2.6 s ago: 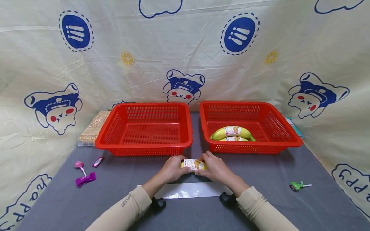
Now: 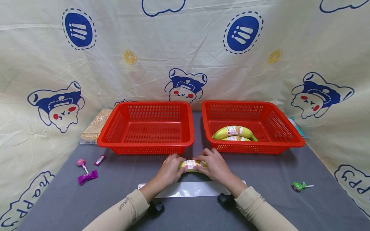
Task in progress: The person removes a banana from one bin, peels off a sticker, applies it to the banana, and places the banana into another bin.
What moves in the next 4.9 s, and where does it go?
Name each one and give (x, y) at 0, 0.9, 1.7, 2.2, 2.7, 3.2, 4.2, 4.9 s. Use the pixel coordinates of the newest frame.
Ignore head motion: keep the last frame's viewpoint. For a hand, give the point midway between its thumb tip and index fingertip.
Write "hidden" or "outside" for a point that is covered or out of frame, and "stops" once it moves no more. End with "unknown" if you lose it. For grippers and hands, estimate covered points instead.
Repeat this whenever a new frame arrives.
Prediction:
left hand: (193, 164) (194, 164) (194, 164) (195, 163) (196, 163) (195, 164) (192, 165) (185, 168)

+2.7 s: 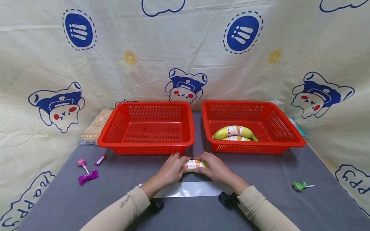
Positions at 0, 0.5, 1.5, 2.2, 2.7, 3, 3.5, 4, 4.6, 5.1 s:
yellow banana with sticker: (193, 166) (193, 166) (193, 166) (192, 167) (193, 167) (194, 168) (194, 168) (194, 168) (210, 154) (240, 131)
left hand: (196, 163) (195, 164) (193, 165) (185, 168) stops
right hand: (201, 164) (198, 163) (202, 165) (201, 166) (215, 162) (231, 154) (252, 145) (256, 143) stops

